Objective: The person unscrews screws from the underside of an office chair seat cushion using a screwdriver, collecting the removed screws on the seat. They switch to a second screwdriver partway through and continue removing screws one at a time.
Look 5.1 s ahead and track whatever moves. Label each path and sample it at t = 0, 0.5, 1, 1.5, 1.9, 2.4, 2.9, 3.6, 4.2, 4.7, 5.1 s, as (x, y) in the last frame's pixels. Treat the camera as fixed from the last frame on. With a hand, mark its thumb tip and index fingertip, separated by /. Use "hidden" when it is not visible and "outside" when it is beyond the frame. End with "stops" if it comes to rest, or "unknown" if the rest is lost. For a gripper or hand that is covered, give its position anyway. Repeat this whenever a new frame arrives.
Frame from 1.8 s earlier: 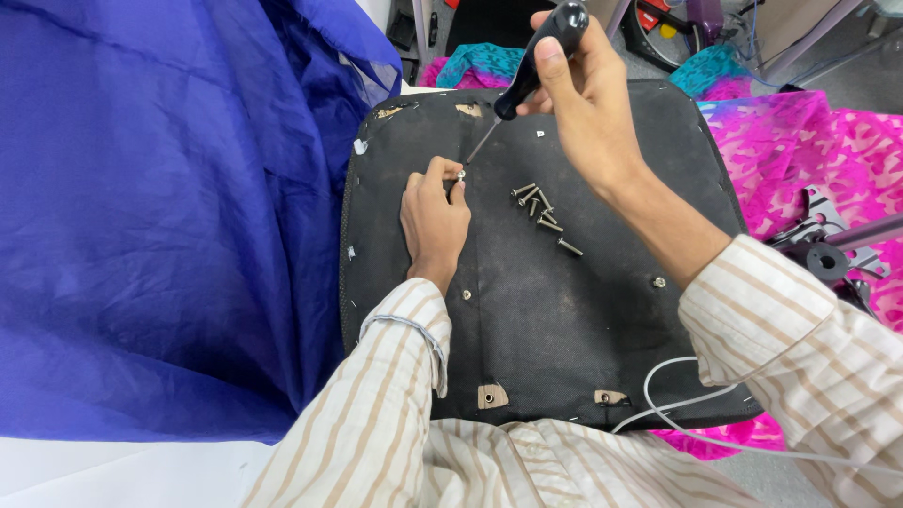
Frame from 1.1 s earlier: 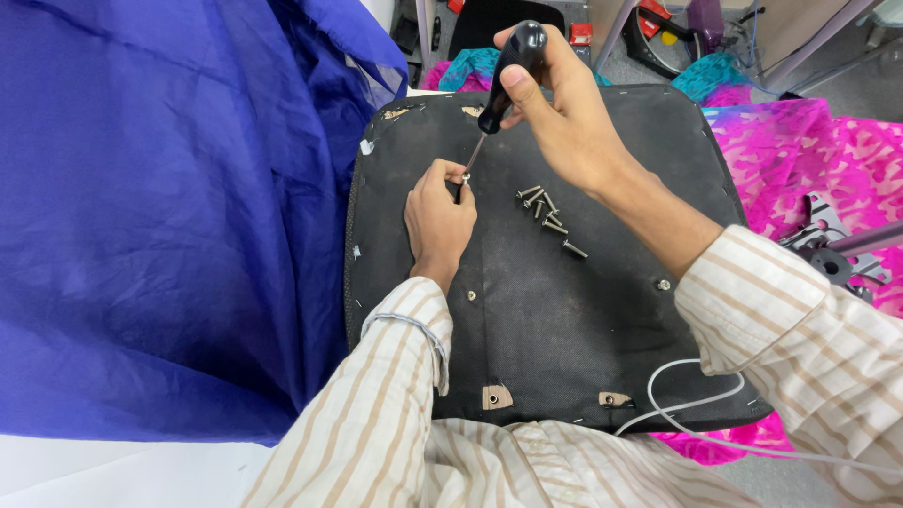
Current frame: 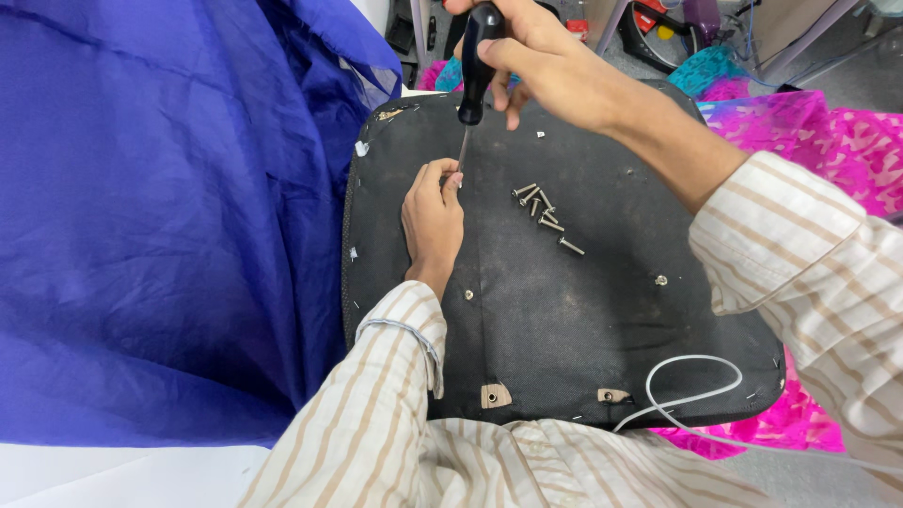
black-handled screwdriver: (474, 90) (474, 96) (456, 100) (467, 104) (463, 95) (455, 96) (469, 102) (460, 92) (477, 97) (468, 100) (464, 91)
left hand: (456, 173)/(455, 168) (453, 178)/(458, 152) (464, 172)/(463, 153) (482, 126)/(443, 94) (462, 111)/(460, 86) (469, 113)/(464, 90) (480, 133)/(465, 107) (473, 120)/(476, 106) (474, 116)/(471, 97) (489, 115)/(466, 91) (466, 111)/(470, 90)
right hand: (482, 50)/(455, 9) (454, 60)/(483, 31) (460, 91)/(411, 9) (438, 92)/(496, 38) (461, 78)/(434, 47) (434, 84)/(451, 27) (439, 80)/(492, 33) (446, 97)/(449, 40) (447, 79)/(476, 21) (448, 79)/(500, 33) (456, 77)/(472, 25)

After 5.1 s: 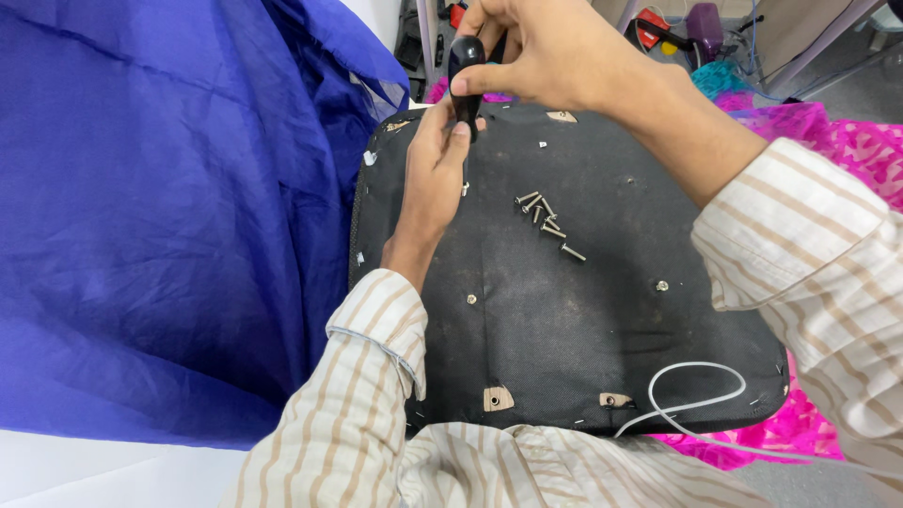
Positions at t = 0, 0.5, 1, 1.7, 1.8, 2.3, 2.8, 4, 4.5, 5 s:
left hand: (469, 121)/(472, 101) (472, 119)/(473, 102) (467, 116)/(469, 95) (463, 122)/(463, 99) (468, 125)/(462, 96) (462, 123)/(452, 87) (479, 124)/(456, 94) (486, 126)/(452, 84) (472, 131)/(457, 99) (474, 130)/(455, 83)
right hand: (457, 88)/(473, 40) (463, 84)/(449, 41) (476, 77)/(458, 35) (464, 78)/(439, 34) (456, 89)/(454, 46) (472, 78)/(448, 33) (474, 97)/(446, 44) (448, 110)/(457, 36) (444, 97)/(470, 49) (439, 86)/(459, 40)

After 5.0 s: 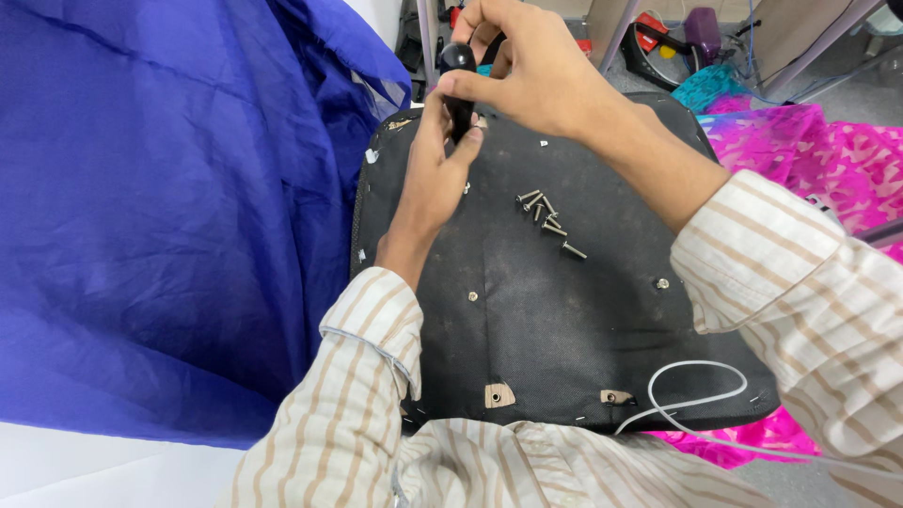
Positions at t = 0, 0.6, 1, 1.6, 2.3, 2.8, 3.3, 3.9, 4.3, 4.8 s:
left hand: (477, 127)/(459, 80) (477, 126)/(454, 89) (481, 119)/(474, 105) (474, 114)/(458, 95) (479, 116)/(469, 90) (462, 121)/(464, 95) (477, 118)/(454, 93) (491, 130)/(456, 80) (469, 124)/(457, 94) (463, 124)/(440, 96)
right hand: (443, 82)/(463, 36) (449, 91)/(482, 52) (464, 77)/(445, 44) (459, 81)/(463, 46) (459, 102)/(443, 52) (467, 69)/(439, 47) (453, 84)/(466, 58) (445, 97)/(459, 60) (456, 76)/(461, 60) (461, 75)/(437, 47)

